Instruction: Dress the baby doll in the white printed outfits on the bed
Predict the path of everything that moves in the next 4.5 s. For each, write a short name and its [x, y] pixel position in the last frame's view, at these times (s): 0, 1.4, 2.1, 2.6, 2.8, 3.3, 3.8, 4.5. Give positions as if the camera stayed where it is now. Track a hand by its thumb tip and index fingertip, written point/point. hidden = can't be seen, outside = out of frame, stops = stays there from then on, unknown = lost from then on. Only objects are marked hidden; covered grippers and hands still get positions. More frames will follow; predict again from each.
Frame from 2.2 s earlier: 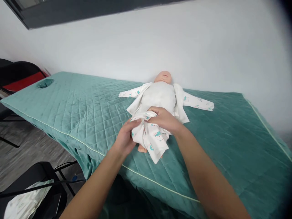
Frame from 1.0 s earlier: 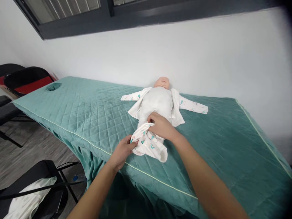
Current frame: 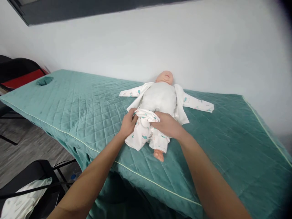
white printed baby pants: [146, 132] [152, 131] [151, 133] [151, 129] [152, 127] [153, 127] [152, 123] [151, 123]
left hand: [138, 114]/[140, 112] [140, 112]/[140, 112] [139, 114]/[136, 115] [138, 111]/[135, 114] [141, 112]/[137, 116] [145, 108]/[141, 110] [145, 99]/[142, 101] [144, 106]/[143, 105]
right hand: [152, 122]/[151, 122] [163, 121]/[165, 124] [161, 128]/[163, 128] [167, 112]/[167, 115] [172, 105]/[172, 108] [170, 110]/[171, 109] [173, 107]/[174, 109] [168, 117]/[171, 115]

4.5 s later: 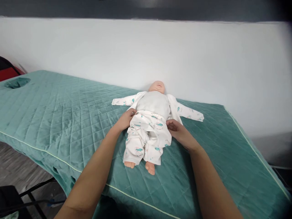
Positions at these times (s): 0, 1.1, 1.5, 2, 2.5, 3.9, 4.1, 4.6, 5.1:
left hand: [139, 116]/[137, 115] [140, 119]/[141, 114] [139, 119]/[144, 110] [143, 118]/[146, 114] [135, 111]/[138, 108] [143, 105]/[142, 105] [142, 107]/[141, 106] [140, 110]/[141, 109] [140, 115]/[142, 115]
right hand: [164, 129]/[166, 126] [163, 122]/[166, 121] [166, 122]/[167, 118] [165, 122]/[167, 119] [167, 120]/[169, 117] [166, 107]/[169, 110] [168, 108]/[170, 111] [166, 117]/[169, 118] [163, 120]/[168, 118]

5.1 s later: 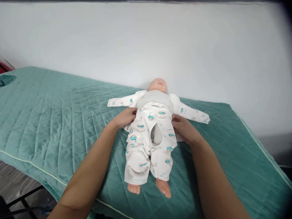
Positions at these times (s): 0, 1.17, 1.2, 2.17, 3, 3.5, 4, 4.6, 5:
left hand: [139, 118]/[141, 117] [146, 119]/[149, 112] [146, 119]/[149, 112] [148, 110]/[149, 107] [145, 103]/[151, 105] [143, 109]/[143, 106] [140, 103]/[139, 105] [147, 107]/[150, 104] [148, 106]/[148, 106]
right hand: [166, 123]/[171, 121] [167, 121]/[168, 118] [166, 121]/[168, 117] [164, 118]/[164, 113] [167, 114]/[166, 113] [168, 114]/[167, 113] [169, 113]/[172, 112] [175, 113]/[180, 107] [166, 111]/[169, 107]

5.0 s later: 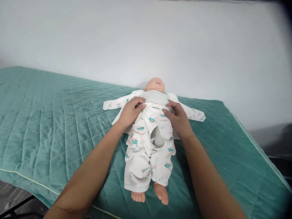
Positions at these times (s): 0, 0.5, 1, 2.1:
white printed baby pants: [149, 143] [149, 140] [150, 140] [151, 134]
left hand: [145, 105]/[145, 105] [147, 97]/[145, 99] [147, 96]/[146, 98] [141, 100]/[146, 96]
right hand: [164, 110]/[166, 106] [160, 108]/[164, 111] [160, 101]/[164, 105] [166, 100]/[162, 96]

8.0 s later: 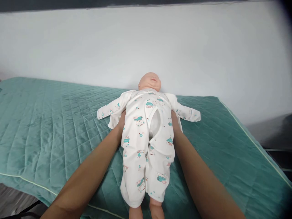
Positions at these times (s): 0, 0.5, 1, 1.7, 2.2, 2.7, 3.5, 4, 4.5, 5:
right hand: [160, 109]/[158, 109] [167, 103]/[159, 106] [170, 103]/[167, 105] [156, 96]/[159, 101] [155, 94]/[158, 98] [166, 110]/[163, 103] [161, 182]/[159, 175] [162, 181]/[159, 178] [170, 200]/[167, 206] [168, 198]/[165, 197]

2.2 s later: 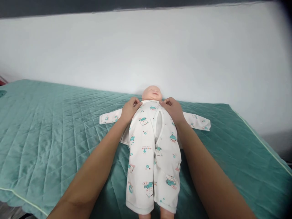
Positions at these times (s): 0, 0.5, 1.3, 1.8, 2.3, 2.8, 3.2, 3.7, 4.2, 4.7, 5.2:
white printed baby pants: [153, 151] [152, 146] [151, 152] [149, 158] [151, 161] [151, 159] [152, 169] [150, 167] [149, 158] [150, 159] [152, 152]
left hand: [141, 102]/[140, 104] [131, 119]/[135, 112] [129, 199]/[130, 189] outside outside/[161, 218] outside outside outside/[126, 211] outside outside [124, 158]/[127, 145]
right hand: [161, 101]/[164, 105] [174, 120]/[170, 112] [169, 209]/[167, 199] [172, 209]/[167, 204] outside outside outside outside [151, 216]/[145, 212] outside [177, 153]/[169, 143]

